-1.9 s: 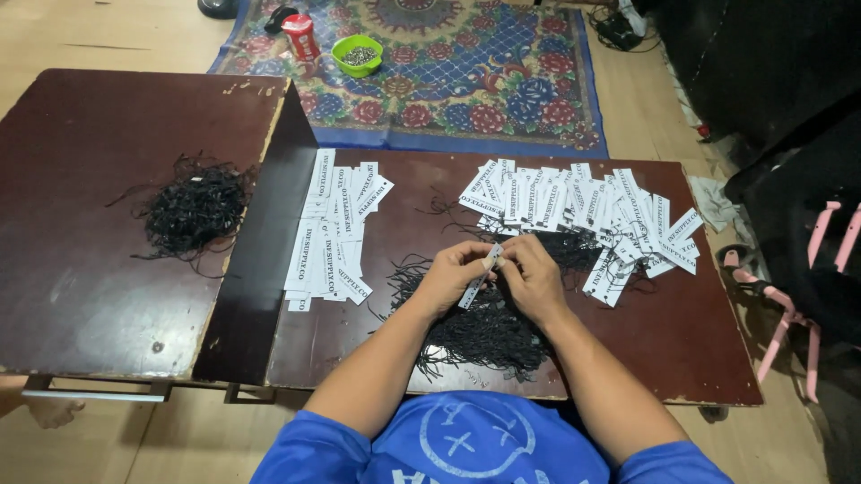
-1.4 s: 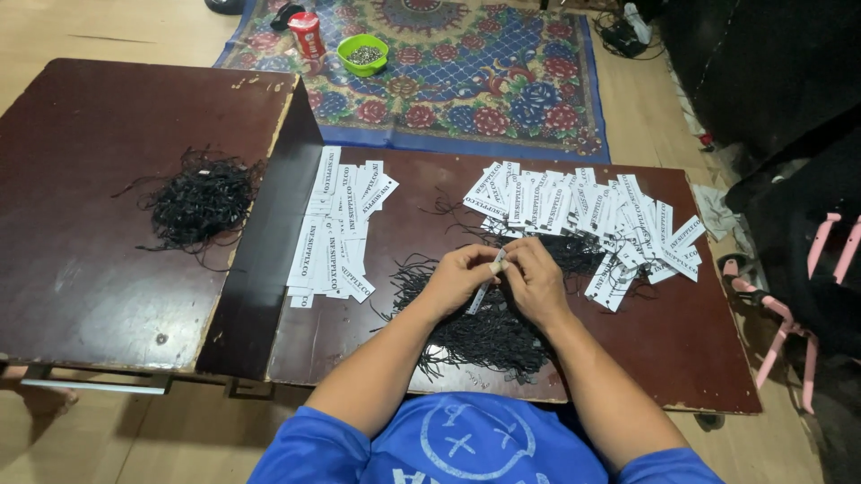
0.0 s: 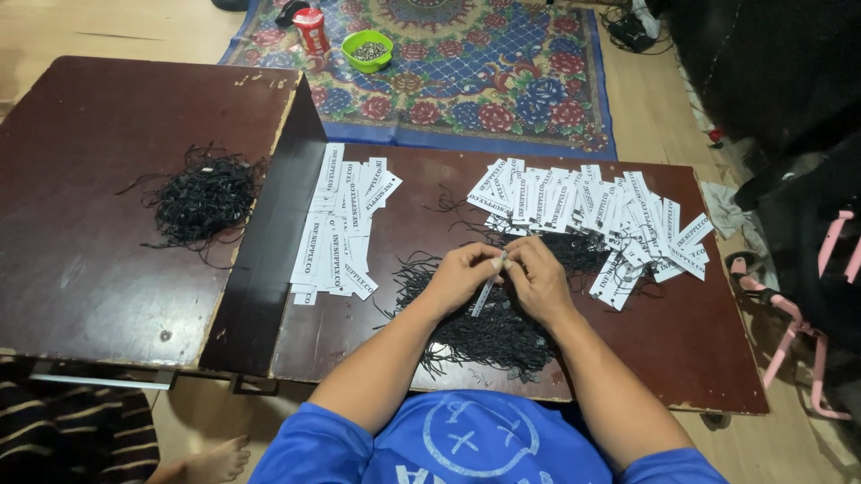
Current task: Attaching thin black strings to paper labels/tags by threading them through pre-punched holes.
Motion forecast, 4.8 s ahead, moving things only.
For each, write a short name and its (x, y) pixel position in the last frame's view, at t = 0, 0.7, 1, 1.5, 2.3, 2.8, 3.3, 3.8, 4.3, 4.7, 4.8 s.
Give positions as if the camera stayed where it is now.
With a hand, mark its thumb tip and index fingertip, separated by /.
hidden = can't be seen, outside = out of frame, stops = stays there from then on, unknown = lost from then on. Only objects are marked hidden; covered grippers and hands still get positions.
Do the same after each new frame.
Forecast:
white printed paper tag: (487, 285) (486, 295) (489, 297) (495, 301) (502, 236) (555, 207) (590, 199) (607, 191) (587, 207) stops
thin black string: (506, 263) (501, 263) (501, 264) (497, 265) (482, 259) (511, 246) (539, 243) (568, 237) hidden hidden hidden
left hand: (500, 263)/(505, 256) (496, 263)/(494, 269) (493, 261)/(494, 268) (490, 260)/(493, 269) (453, 230)/(451, 233) (466, 247)/(456, 251) (460, 234)/(446, 246) (457, 233)/(445, 243) (450, 231)/(446, 229) (463, 240)/(461, 235) (467, 241)/(466, 237)
right hand: (505, 260)/(509, 263) (501, 265)/(504, 267) (502, 264)/(504, 266) (501, 271)/(489, 261) (510, 262)/(509, 264) (551, 238)/(551, 240) (575, 230)/(573, 231) (600, 229)/(616, 214) (588, 226)/(591, 218) (514, 273)/(517, 268) (516, 272)/(518, 269)

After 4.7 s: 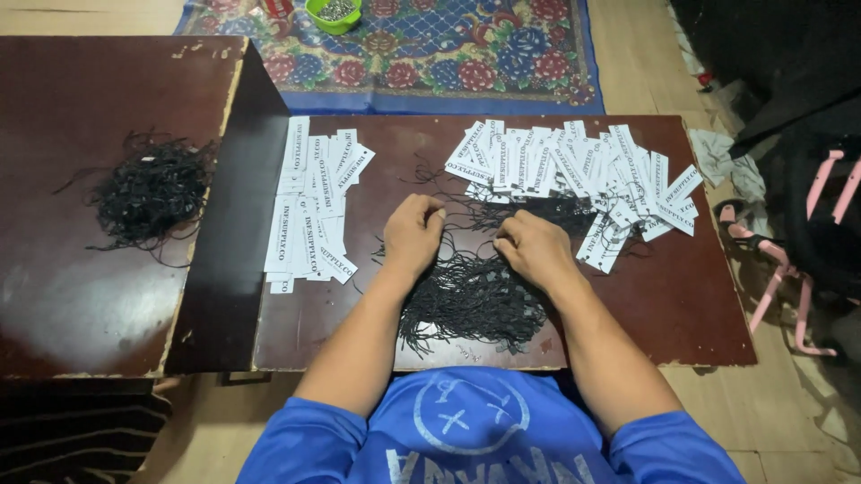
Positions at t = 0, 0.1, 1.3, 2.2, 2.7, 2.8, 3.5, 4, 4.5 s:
thin black string: hidden hidden (489, 204) (480, 238) (498, 225) (497, 224) (545, 209) (509, 223) (511, 222)
left hand: (442, 213)/(440, 208) (446, 214)/(446, 210) (424, 198)/(428, 203) (482, 234)/(467, 251) (390, 192)/(372, 170) (392, 193)/(372, 170) (392, 199)/(394, 190) (346, 198)/(313, 187) (326, 201)/(317, 205)
right hand: (498, 243)/(501, 238) (500, 243)/(502, 239) (561, 220)/(555, 212) (485, 243)/(481, 244) (505, 223)/(505, 224) (505, 224)/(505, 224) (559, 201)/(559, 200) (515, 215)/(516, 218) (517, 216)/(517, 218)

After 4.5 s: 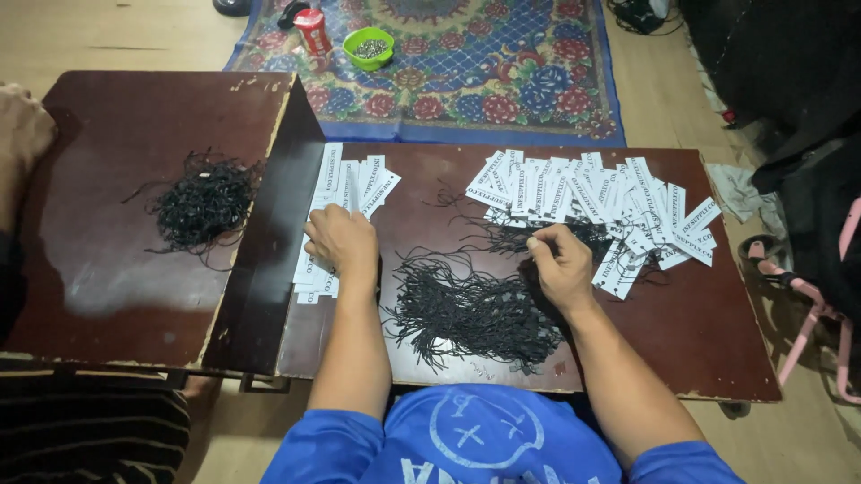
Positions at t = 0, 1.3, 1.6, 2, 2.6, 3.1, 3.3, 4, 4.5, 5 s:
white printed paper tag: (348, 196) (477, 240) (460, 236) (489, 277) stops
thin black string: (527, 243) (507, 266) (504, 266) stops
left hand: (354, 219)/(346, 222) (471, 236)/(474, 210) (452, 220)/(452, 200) (500, 265)/(508, 248) stops
right hand: (533, 238)/(534, 239) (507, 258)/(506, 259) stops

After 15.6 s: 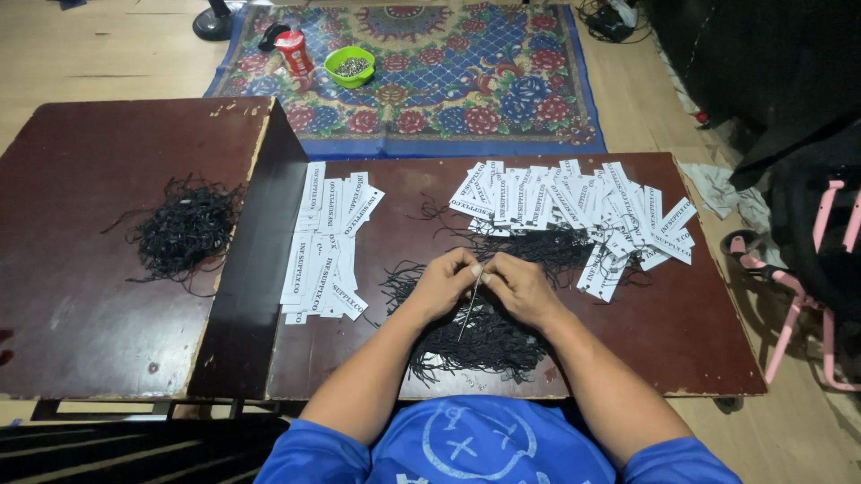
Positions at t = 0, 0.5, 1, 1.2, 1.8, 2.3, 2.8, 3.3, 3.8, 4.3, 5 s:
white printed paper tag: (470, 305) (471, 305) (473, 304) (473, 304) (476, 300) (463, 301) (471, 252) (493, 231) (493, 229) (500, 224) (591, 199)
thin black string: (480, 272) (479, 271) (480, 271) (480, 270) (479, 267) (482, 269) (478, 276) (485, 272) (480, 265) (487, 265) (517, 250)
left hand: (476, 269)/(477, 274) (474, 266)/(477, 273) (476, 270)/(477, 273) (473, 266)/(476, 270) (474, 266)/(474, 272) (474, 265)/(475, 271) (466, 255)/(465, 257) (472, 268)/(474, 257) (449, 246)/(444, 253) (469, 264)/(462, 266) (459, 254)/(457, 255)
right hand: (485, 275)/(485, 279) (484, 275)/(485, 280) (485, 274)/(485, 277) (483, 272)/(482, 274) (484, 273)/(480, 270) (479, 277)/(478, 264) (488, 271)/(491, 273) (499, 257)/(497, 258) (503, 257)/(502, 257) (507, 250)/(502, 254) (576, 228)/(573, 228)

